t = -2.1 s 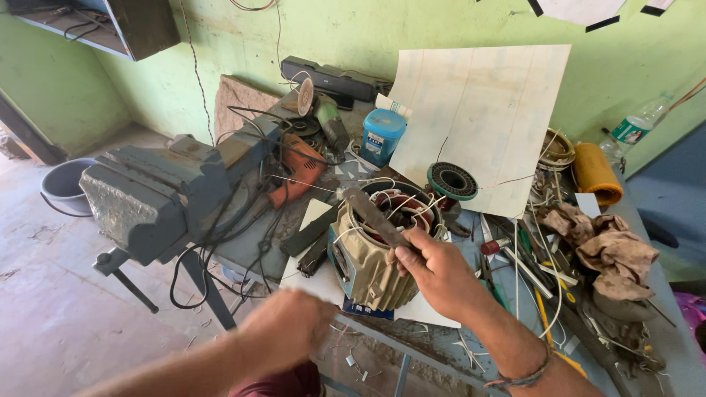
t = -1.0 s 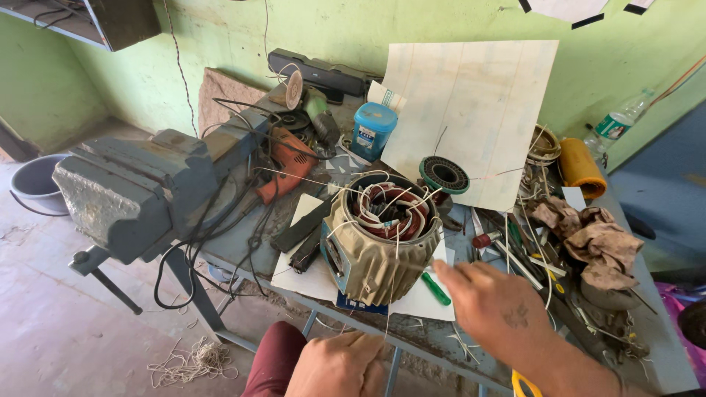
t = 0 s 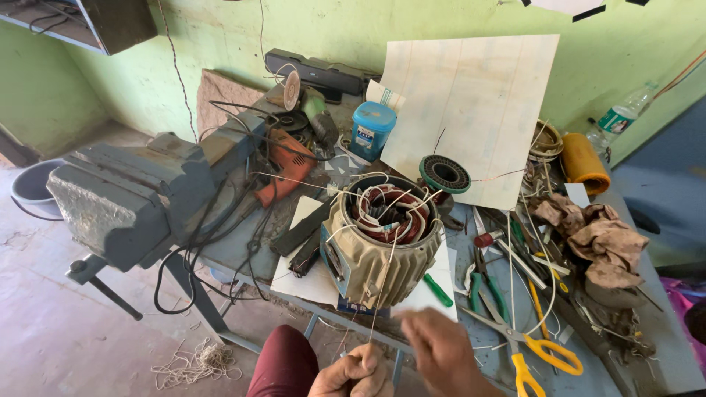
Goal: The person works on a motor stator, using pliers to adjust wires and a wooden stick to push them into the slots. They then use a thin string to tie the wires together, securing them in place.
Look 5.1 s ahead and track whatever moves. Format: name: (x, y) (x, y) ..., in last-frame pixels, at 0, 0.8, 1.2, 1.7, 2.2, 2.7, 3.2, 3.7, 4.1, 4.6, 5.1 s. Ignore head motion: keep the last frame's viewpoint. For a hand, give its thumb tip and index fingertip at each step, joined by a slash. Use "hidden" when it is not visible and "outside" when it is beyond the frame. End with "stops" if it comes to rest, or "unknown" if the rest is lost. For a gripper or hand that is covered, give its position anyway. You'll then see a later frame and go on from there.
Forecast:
flat metal scraper blade: hidden hidden hidden hidden (377, 217) (386, 277) (396, 346) (414, 306) (426, 278) hidden hidden
left hand: (365, 366)/(367, 363) (359, 360)/(362, 358) (368, 367)/(367, 367) (363, 370)/(368, 370) (312, 259)/(325, 241) (349, 361)/(352, 343) (361, 368)/(367, 354) (352, 372)/(368, 377) (360, 369)/(372, 377) (363, 376)/(363, 372) (355, 370)/(363, 373)
right hand: (406, 321)/(404, 313) (418, 318)/(406, 304) (432, 335)/(408, 307) (426, 334)/(420, 317) (401, 252)/(390, 254) (443, 286)/(423, 265) (438, 340)/(413, 309) (437, 335)/(412, 308) (433, 317)/(421, 302) (411, 324)/(406, 311) (415, 335)/(408, 311)

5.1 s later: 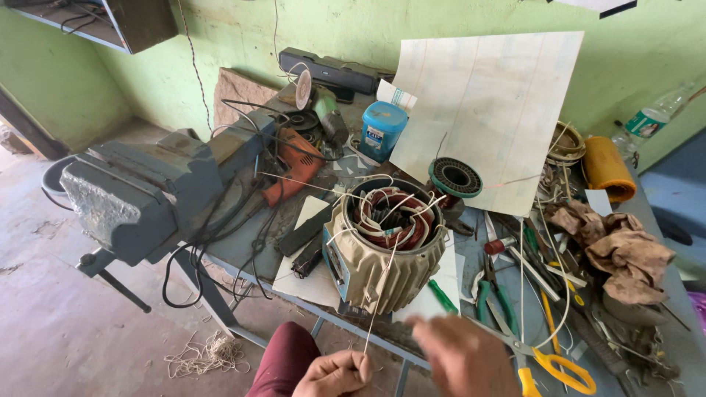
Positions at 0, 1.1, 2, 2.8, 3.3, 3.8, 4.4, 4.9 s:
flat metal scraper blade: hidden (377, 219) hidden (407, 288) (388, 220) (437, 253) (479, 281) (511, 306)
left hand: (355, 372)/(363, 376) (314, 313)/(320, 310) (358, 371)/(375, 375) (349, 385)/(358, 383) (310, 301)/(322, 286) (323, 365)/(336, 366) unknown
right hand: (416, 341)/(410, 316) (400, 252)/(396, 257) (451, 325)/(425, 296) (418, 326)/(417, 315) (407, 257)/(396, 257) (427, 296)/(419, 278) (477, 323)/(482, 316) (445, 324)/(454, 307)

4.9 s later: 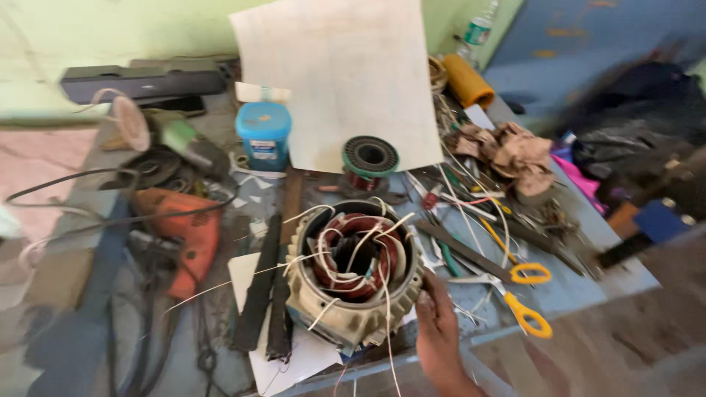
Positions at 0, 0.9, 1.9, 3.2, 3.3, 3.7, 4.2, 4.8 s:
flat metal scraper blade: (463, 249) (437, 246) (520, 236) stops
yellow-handled scissors: (510, 289) (510, 289) (512, 384) (518, 375) (514, 374) (503, 280) (510, 273) (510, 273)
long white insulation sleeve: (458, 210) (458, 210) (474, 217) (475, 228) (474, 228) (478, 219) stops
short white sleeve piece: hidden hidden hidden hidden hidden (448, 366) outside (443, 242)
right hand: (422, 297)/(419, 276) (475, 276)/(471, 266) outside outside/(488, 383) outside/(489, 381) (505, 313)/(506, 271) (447, 339)/(443, 337) (438, 241)/(430, 238)

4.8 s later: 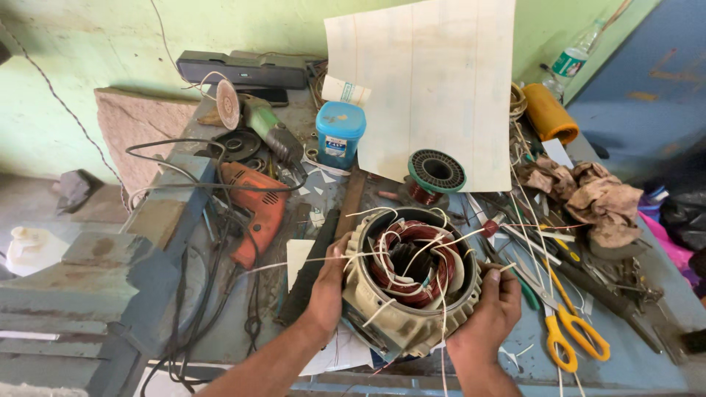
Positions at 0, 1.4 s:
motor stator with copper windings: (410, 281) (428, 274)
short white sleeve piece: (500, 270) (573, 230)
left hand: (336, 252)/(356, 237) (497, 257)/(471, 274)
right hand: (494, 268)/(486, 263) (549, 244)/(551, 224)

